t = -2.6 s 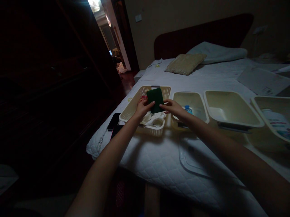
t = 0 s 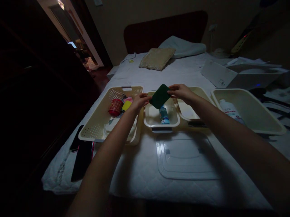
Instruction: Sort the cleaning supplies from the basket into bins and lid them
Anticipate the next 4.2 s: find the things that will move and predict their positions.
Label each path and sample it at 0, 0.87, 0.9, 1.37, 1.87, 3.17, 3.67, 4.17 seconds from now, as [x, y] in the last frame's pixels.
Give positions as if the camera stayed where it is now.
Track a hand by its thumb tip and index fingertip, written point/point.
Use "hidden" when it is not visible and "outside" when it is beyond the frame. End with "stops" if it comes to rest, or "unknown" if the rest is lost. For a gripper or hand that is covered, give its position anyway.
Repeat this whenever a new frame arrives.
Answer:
green and yellow scouring sponge: [160, 96] [152, 108] [152, 108] [151, 109] hidden [147, 116] stops
left hand: [152, 97]/[148, 95] [146, 95]/[145, 95] [146, 95]/[145, 95] [145, 96]/[145, 95] [145, 96]/[145, 97] [108, 116]/[109, 117] [108, 122]/[110, 123] [107, 122]/[107, 124]
right hand: [167, 93]/[167, 90] [154, 102]/[151, 102] [154, 102]/[151, 102] [155, 109]/[153, 99] unknown

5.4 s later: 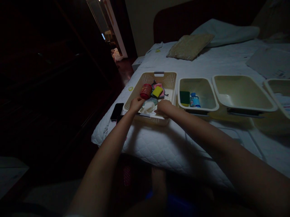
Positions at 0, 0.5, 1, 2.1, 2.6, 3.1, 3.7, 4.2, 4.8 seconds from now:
clear pump soap bottle: hidden hidden hidden [158, 83] [155, 91] [156, 94] [157, 96] [155, 94] [155, 93]
left hand: [144, 101]/[144, 102] [145, 101]/[145, 103] [146, 101]/[145, 103] [145, 93]/[145, 99] [156, 100]/[152, 97] [155, 103]/[151, 99] [157, 105]/[153, 100] [161, 101]/[152, 92] [157, 99]/[154, 96]
right hand: [156, 113]/[160, 108] [154, 115]/[156, 113] [152, 114]/[158, 105] [154, 88]/[160, 70] [155, 89]/[154, 82] [158, 82]/[156, 82] [158, 82]/[158, 83] [152, 80]/[156, 80] [156, 84]/[157, 88]

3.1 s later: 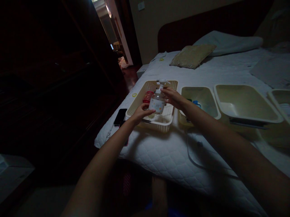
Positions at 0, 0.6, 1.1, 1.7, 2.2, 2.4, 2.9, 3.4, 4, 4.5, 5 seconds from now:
clear pump soap bottle: [158, 102] [159, 104] [157, 102] [157, 102] [167, 90] [192, 80] outside outside outside outside outside
left hand: [156, 111]/[152, 106] [158, 112]/[155, 107] [162, 109]/[154, 100] [158, 107]/[156, 103] [172, 96]/[164, 93] [194, 89]/[182, 82] outside/[276, 78] outside outside outside outside/[283, 142]
right hand: [159, 91]/[158, 91] [160, 91]/[160, 92] [154, 89]/[158, 89] [158, 93]/[159, 96] [171, 84]/[171, 92] [191, 77]/[193, 84] outside outside outside outside [278, 120]/outside

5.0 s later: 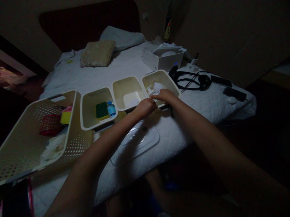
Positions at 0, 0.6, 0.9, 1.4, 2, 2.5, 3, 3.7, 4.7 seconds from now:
white spray nozzle with dip tube: hidden hidden hidden hidden hidden hidden hidden [43, 149] outside
left hand: [156, 107]/[155, 111] [156, 106]/[158, 108] [150, 99]/[152, 100] [101, 97]/[102, 95] [17, 143]/[25, 138] [24, 152]/[30, 143] [31, 153]/[33, 147] [27, 154]/[35, 149] outside/[10, 149]
right hand: [151, 97]/[159, 95] [156, 90]/[160, 93] [161, 85]/[161, 86] [113, 90]/[114, 85] [49, 124]/[50, 117] [38, 138]/[36, 132] [59, 146]/[63, 142] [53, 140]/[57, 140] [19, 115]/[19, 119]

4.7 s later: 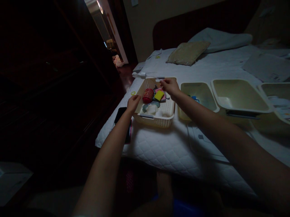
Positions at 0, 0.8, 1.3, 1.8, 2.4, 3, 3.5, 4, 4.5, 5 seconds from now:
white spray nozzle with dip tube: [142, 75] [144, 81] [150, 84] [165, 87] [182, 76] [187, 81] [212, 76] outside outside outside
left hand: [141, 95]/[141, 98] [149, 85]/[150, 87] [156, 90]/[156, 92] [168, 96]/[166, 98] [174, 105]/[170, 104] [170, 107]/[167, 107] [178, 99]/[179, 98] [253, 99]/[252, 101] outside outside
right hand: [160, 81]/[159, 83] [153, 98]/[153, 99] [167, 90]/[162, 90] [172, 81]/[171, 82] [189, 67]/[188, 70] [195, 77]/[196, 78] [222, 74]/[223, 74] outside outside outside

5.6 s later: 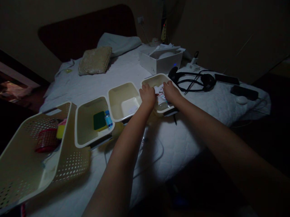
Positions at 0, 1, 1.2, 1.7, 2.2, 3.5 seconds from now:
left hand: [157, 94]/[153, 91] [160, 97]/[160, 97] [160, 98]/[162, 99] [161, 97]/[162, 99] [155, 96]/[156, 94] [147, 98]/[150, 95]
right hand: [164, 88]/[163, 84] [163, 97]/[163, 87] [164, 97]/[163, 87] [164, 93]/[163, 91] [162, 92]/[162, 91] [167, 97]/[167, 95]

